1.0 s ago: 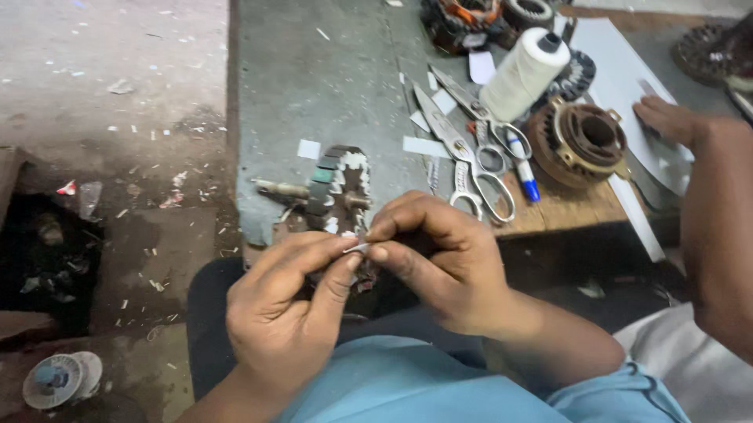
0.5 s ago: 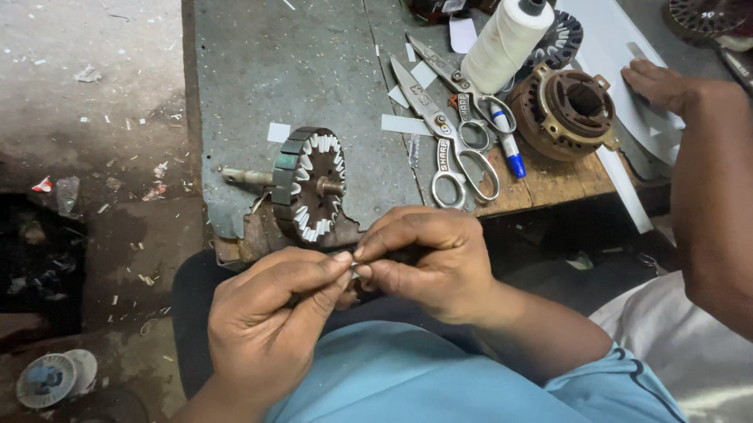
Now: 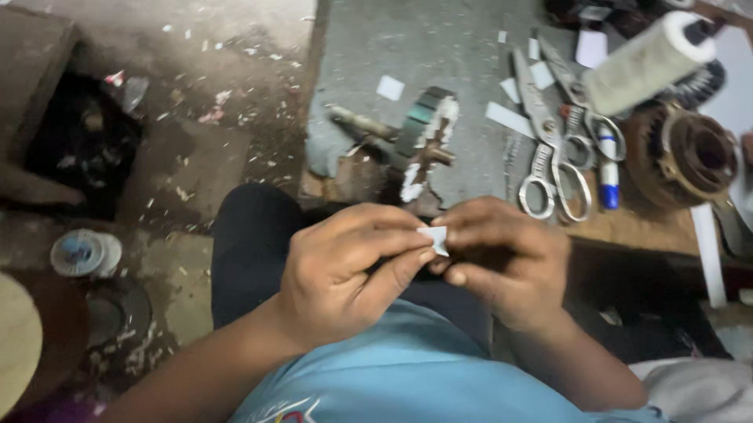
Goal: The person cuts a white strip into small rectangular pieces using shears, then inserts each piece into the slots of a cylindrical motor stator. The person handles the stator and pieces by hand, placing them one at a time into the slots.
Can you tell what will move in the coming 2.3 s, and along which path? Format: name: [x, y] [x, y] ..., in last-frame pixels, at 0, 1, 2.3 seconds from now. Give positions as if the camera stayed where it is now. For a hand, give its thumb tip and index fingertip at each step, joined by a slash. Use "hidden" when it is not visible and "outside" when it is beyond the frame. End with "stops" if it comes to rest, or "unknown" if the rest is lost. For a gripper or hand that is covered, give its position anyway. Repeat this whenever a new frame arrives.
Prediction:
motor stator with shaft and white slot inserts: [421, 143] [394, 157] [376, 119]
small white insulation piece: [434, 240] [413, 170] hidden
left hand: [426, 253]/[426, 236] [386, 205]/[365, 158] [313, 116]/[322, 102]
right hand: [448, 261]/[453, 239] [415, 177]/[431, 167] [430, 158]/[422, 115]

